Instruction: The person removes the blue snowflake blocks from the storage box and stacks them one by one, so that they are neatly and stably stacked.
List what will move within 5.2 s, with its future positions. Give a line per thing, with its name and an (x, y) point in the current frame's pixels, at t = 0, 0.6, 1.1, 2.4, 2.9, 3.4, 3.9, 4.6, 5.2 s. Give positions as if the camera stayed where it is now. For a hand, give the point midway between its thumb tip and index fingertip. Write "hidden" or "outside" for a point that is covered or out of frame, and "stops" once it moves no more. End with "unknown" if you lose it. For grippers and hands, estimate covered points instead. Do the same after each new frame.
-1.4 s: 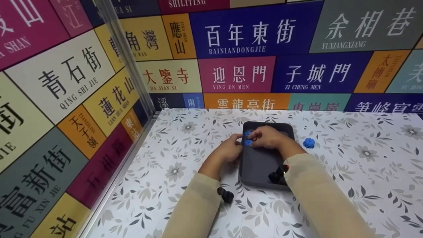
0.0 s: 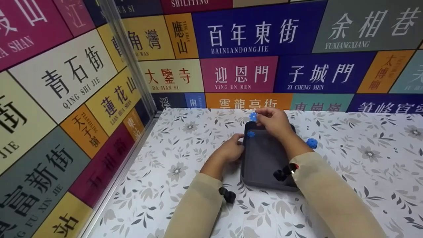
blue snowflake block: (254, 116) (281, 120) (309, 128) (312, 142) stops
right hand: (260, 111) (288, 115) (315, 123) (320, 135) (318, 129) (298, 127) (283, 121) (270, 110) (263, 122)

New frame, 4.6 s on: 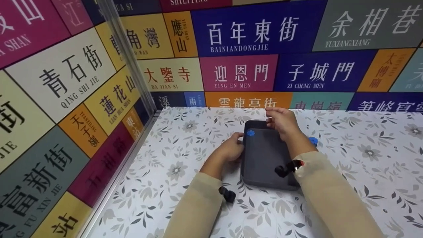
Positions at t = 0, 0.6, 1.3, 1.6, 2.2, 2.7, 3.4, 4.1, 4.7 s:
blue snowflake block: (251, 133) (251, 133) (250, 134) (251, 134) (252, 134) (252, 131) (255, 118) (311, 128) (315, 139)
right hand: (269, 109) (263, 121) (256, 130) (256, 130) (258, 129) (259, 124) (263, 113) (317, 123) (321, 133)

